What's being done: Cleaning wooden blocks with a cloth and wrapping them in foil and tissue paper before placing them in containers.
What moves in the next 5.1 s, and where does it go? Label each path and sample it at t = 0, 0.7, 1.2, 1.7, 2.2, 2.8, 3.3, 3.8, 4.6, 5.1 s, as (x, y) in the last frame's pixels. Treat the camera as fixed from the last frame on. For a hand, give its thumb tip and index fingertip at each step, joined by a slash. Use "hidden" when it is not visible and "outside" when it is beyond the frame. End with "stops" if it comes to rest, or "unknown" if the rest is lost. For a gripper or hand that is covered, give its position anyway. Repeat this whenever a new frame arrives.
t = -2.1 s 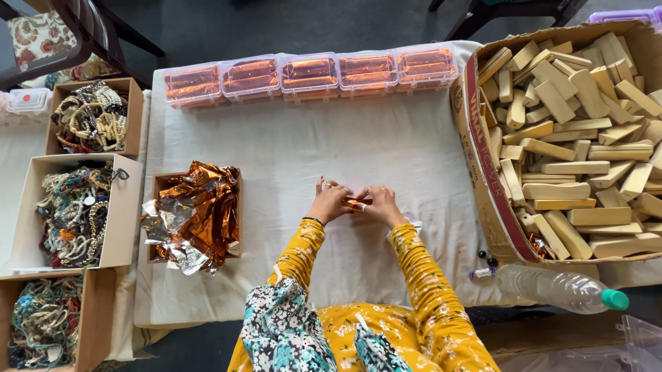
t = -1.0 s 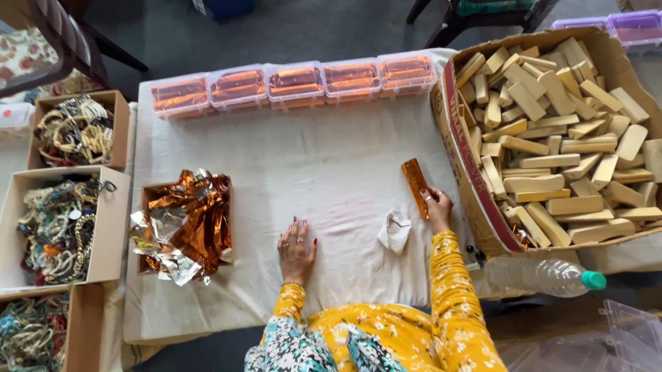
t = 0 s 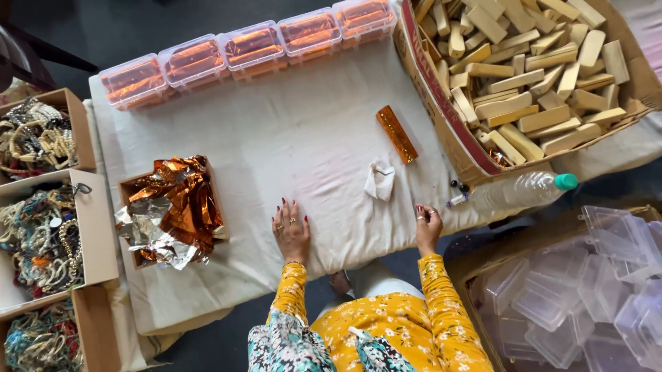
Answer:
white cloth: (380, 180) (380, 180) (380, 180) (380, 180) (380, 180) (380, 180) (380, 180) (384, 184) (317, 141) (318, 142)
pale wooden block: hidden hidden hidden hidden (353, 147) (306, 198) (270, 189) (262, 201) stops
pale wooden block: hidden hidden hidden (463, 40) (366, 116) (334, 176) (341, 189) (343, 191) (324, 155) (315, 154)
left hand: (305, 219)/(294, 202) (306, 216)/(295, 199) (308, 217)/(297, 198) (308, 215)/(297, 198) (307, 217)/(295, 200) (319, 220)/(292, 200) (289, 204)/(280, 188) (357, 205)/(342, 181) (303, 152)/(330, 143) (308, 154)/(327, 142)
right hand: (421, 208)/(419, 206) (439, 89)/(441, 85) (428, 66)/(444, 49) (453, 46)/(463, 40) (377, 116)/(362, 118) (338, 178)/(335, 178) (356, 198)/(356, 184) (378, 192)/(379, 186) (327, 164)/(317, 149) (332, 150)/(324, 136)

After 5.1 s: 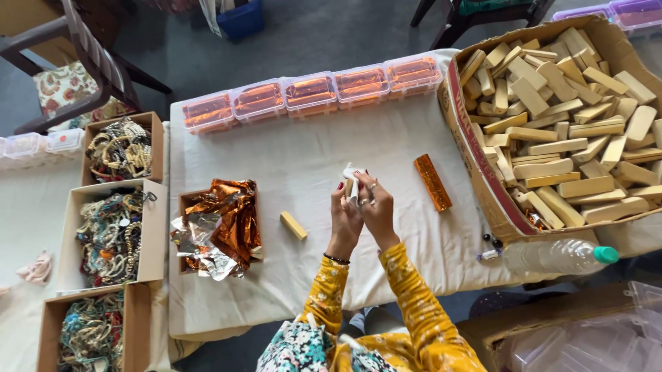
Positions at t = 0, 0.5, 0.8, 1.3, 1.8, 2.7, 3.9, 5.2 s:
white cloth: (352, 179) (349, 187) (349, 175) (339, 173) (331, 180) (331, 174) (336, 185) (345, 188)
pale wooden block: (348, 189) (350, 198) (349, 185) (351, 185) (349, 183) (352, 187) (340, 203) (339, 207)
left hand: (340, 188)/(359, 178) (338, 193)/(353, 185) (330, 181)/(350, 173) (339, 182)/(354, 177) (336, 182)/(353, 178) (340, 188)/(348, 178) (329, 192)/(345, 181) (322, 194)/(338, 189)
right hand: (364, 187)/(358, 173) (360, 194)/(353, 184) (367, 190)/(363, 180) (357, 194)/(358, 176) (356, 193)/(359, 178) (354, 200)/(357, 184) (361, 206)/(347, 188) (367, 200)/(367, 195)

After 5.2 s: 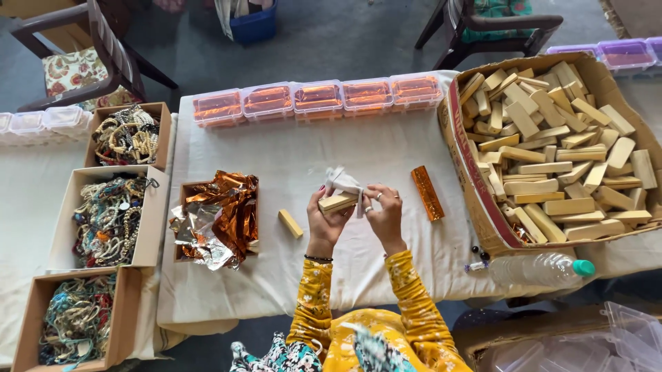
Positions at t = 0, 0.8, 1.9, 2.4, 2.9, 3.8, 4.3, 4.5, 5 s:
white cloth: (344, 184) (342, 194) (355, 191) (347, 184) (344, 194) (352, 176) (358, 188) (355, 188) (335, 199)
pale wooden block: (337, 203) (336, 204) (339, 203) (337, 203) (347, 198) (339, 198) (351, 206) (346, 206) (331, 211)
left hand: (321, 189)/(337, 185) (329, 189)/(339, 187) (316, 194)/(344, 182) (325, 195)/(338, 178) (326, 204)/(344, 180) (325, 183)/(350, 171) (336, 182)/(367, 183) (320, 187)/(354, 183) (315, 183)/(343, 176)
right hand: (365, 197)/(365, 193) (351, 201)/(348, 194) (362, 208)/(358, 200) (348, 210)/(345, 201) (349, 217)/(349, 207) (351, 205)/(352, 196) (367, 206)/(361, 194) (361, 205)/(360, 198) (341, 221)/(334, 206)

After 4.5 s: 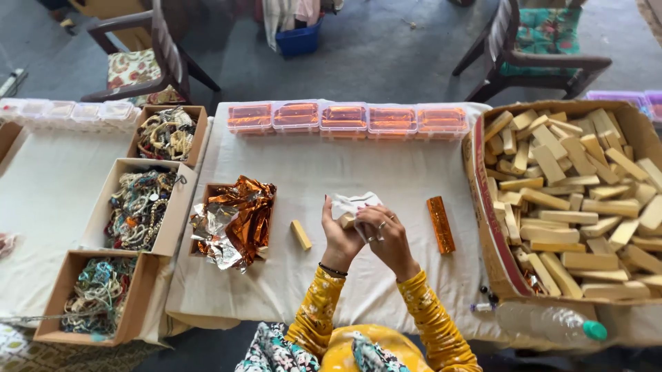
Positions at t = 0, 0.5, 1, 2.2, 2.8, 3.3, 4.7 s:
white cloth: (357, 205) (337, 212) (340, 205) (350, 212) (352, 200) (336, 223) (371, 213)
pale wooden block: (349, 220) (333, 223) (338, 214) (362, 209) (345, 228) (362, 212) (355, 230)
left hand: (326, 198)/(360, 199) (320, 194)/(349, 190) (319, 190)/(351, 190) (338, 203)/(359, 194) (318, 204)/(355, 199) (317, 199)/(359, 193) (331, 202)/(364, 204)
right hand: (362, 222)/(361, 215) (340, 235)/(334, 219) (348, 226)/(349, 208) (353, 232)/(352, 216) (365, 220)/(362, 203) (343, 244)/(343, 232) (380, 229)/(379, 213)

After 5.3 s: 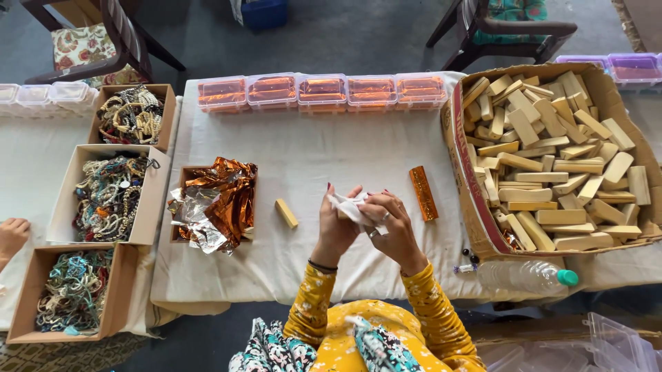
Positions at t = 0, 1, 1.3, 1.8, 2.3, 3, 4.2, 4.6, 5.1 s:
white cloth: (352, 210) (347, 221) (349, 203) (351, 185) (338, 188) (344, 190) (352, 179) (348, 179) (356, 184)
pale wooden block: (350, 210) (372, 201) (375, 193) (360, 182) (347, 172) (348, 173) hidden hidden hidden
left hand: (329, 187)/(363, 189) (333, 196)/(362, 183) (332, 194)/(361, 182) (340, 198)/(349, 191) (336, 184)/(343, 173) (341, 188)/(353, 176) (361, 200)/(372, 190) (349, 194)/(355, 180) (359, 195)/(357, 177)
right hand: (363, 221)/(362, 206) (345, 238)/(349, 233) (348, 221)/(351, 214) (364, 204)/(365, 198) (354, 207)/(359, 190) (365, 206)/(361, 192) (370, 192)/(373, 170) (365, 190)/(365, 173) (370, 195)/(370, 180)

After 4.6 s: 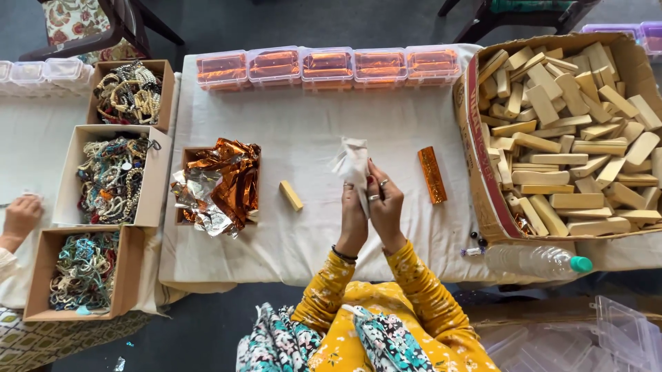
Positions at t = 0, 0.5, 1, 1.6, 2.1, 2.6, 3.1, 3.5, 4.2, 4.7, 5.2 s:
white cloth: (353, 166) (362, 171) (355, 181) (368, 172) (365, 178) (341, 205) (339, 207) (346, 196) (356, 194) (381, 178) (358, 187)
left hand: (354, 182)/(360, 166) (364, 182)/(363, 163) (356, 184)/(367, 183) (378, 192)/(382, 183) (360, 189)/(376, 187) (342, 185)/(358, 183) (338, 179)/(351, 165) (337, 178)/(337, 164) (339, 181)/(334, 175) (374, 193)/(382, 197) (342, 185)/(351, 176)
right hand: (371, 178)/(370, 160) (376, 182)/(376, 166) (374, 191)/(370, 183) (384, 183)/(384, 164) (384, 182)/(383, 168) (353, 216)/(358, 207) (358, 211)/(356, 200) (365, 208)/(367, 190) (365, 204)/(362, 188) (404, 165)/(394, 167) (372, 193)/(368, 182)

